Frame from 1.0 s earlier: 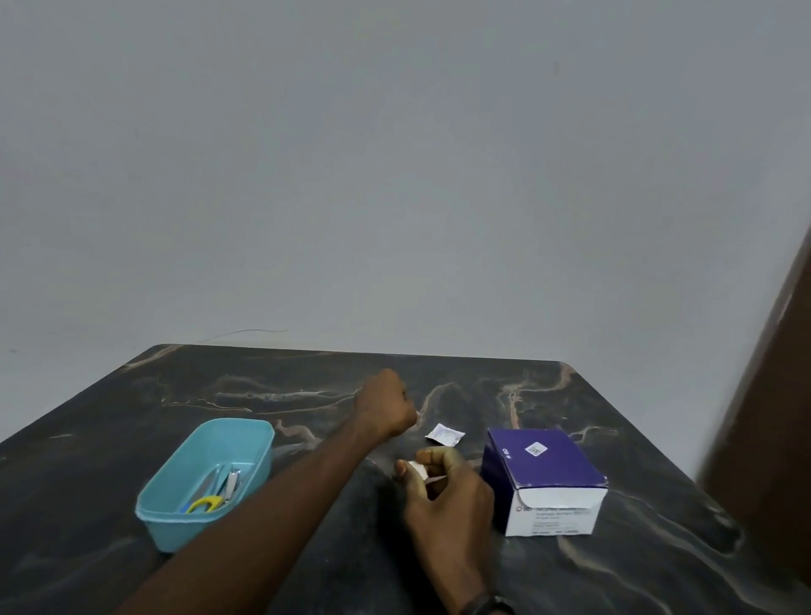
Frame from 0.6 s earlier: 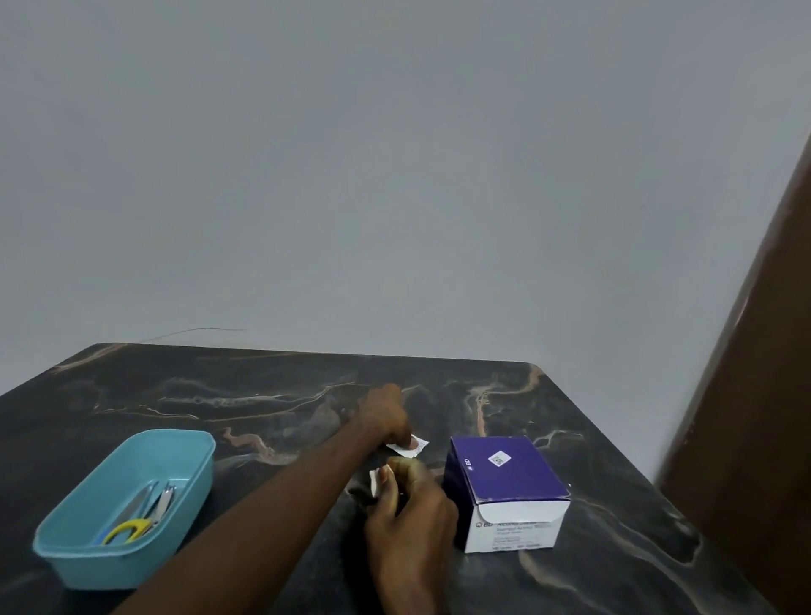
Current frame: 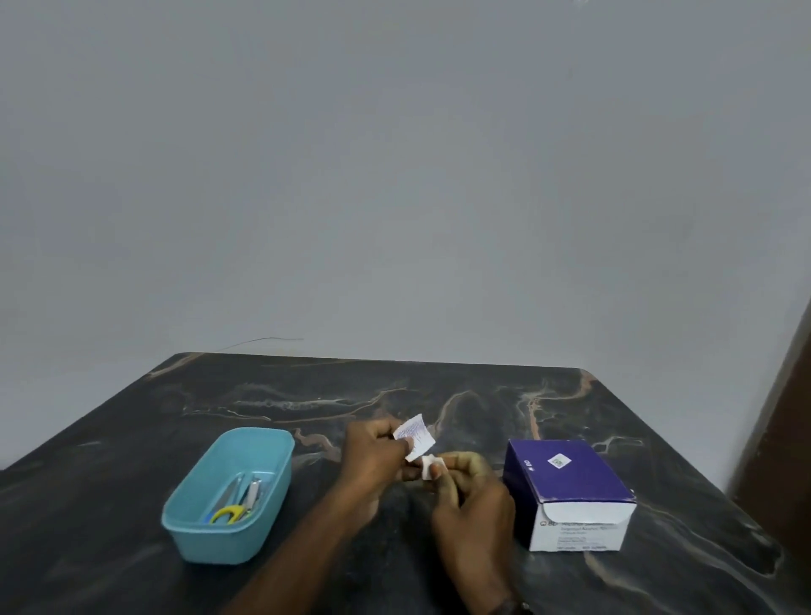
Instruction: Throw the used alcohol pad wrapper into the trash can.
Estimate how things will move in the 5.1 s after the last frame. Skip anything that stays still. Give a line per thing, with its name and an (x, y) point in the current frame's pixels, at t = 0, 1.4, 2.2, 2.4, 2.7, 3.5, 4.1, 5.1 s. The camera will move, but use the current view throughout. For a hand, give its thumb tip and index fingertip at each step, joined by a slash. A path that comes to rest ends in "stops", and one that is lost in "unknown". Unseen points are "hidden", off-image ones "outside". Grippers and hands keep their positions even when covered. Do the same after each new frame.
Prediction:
white alcohol pad wrapper: (414, 436) (411, 474) (411, 480) (411, 482) (414, 485) (400, 479) (415, 483) (409, 476)
small white alcohol pad: (431, 467) (413, 494) hidden hidden hidden hidden hidden hidden
left hand: (409, 447)/(420, 441) (419, 484)/(425, 464) (413, 475)/(416, 467) (413, 477)/(416, 469) (413, 483)/(417, 473) (406, 471)/(395, 448) (411, 486)/(421, 473) (410, 476)/(416, 478)
right hand: (435, 466)/(435, 471) (417, 476)/(425, 476) (420, 480)/(442, 457) (422, 486)/(424, 469) (434, 488)/(423, 481) (407, 481)/(418, 460) (417, 493)/(418, 472) (418, 479)/(419, 487)

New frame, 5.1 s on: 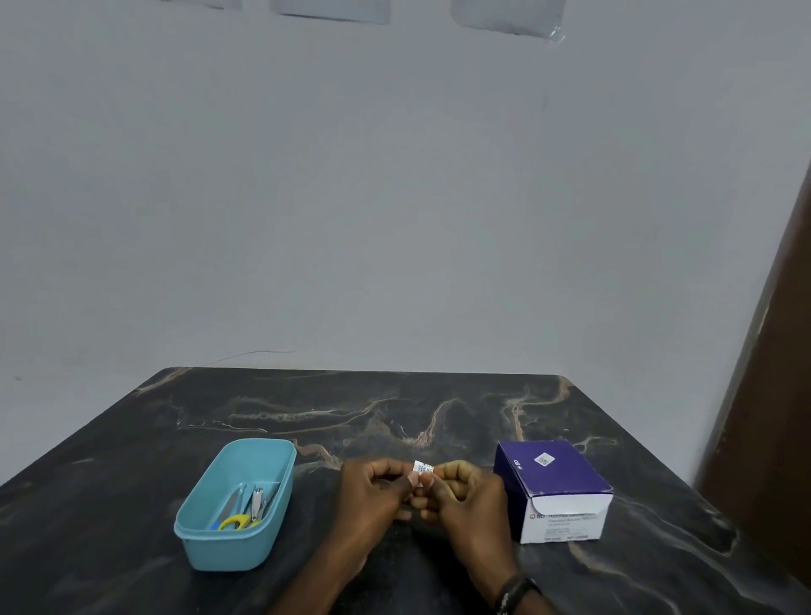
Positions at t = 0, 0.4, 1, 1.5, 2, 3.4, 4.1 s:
white alcohol pad wrapper: (421, 472) (419, 468) (385, 436) (375, 461) (621, 566) outside outside
left hand: (417, 474)/(423, 475) (416, 472)/(428, 475) (368, 448)/(373, 437) (358, 471)/(359, 456) (595, 569)/(605, 555) outside outside
right hand: (424, 477)/(426, 484) (430, 472)/(421, 482) (397, 439)/(388, 448) (391, 462)/(383, 470) (645, 572)/(635, 580) outside outside

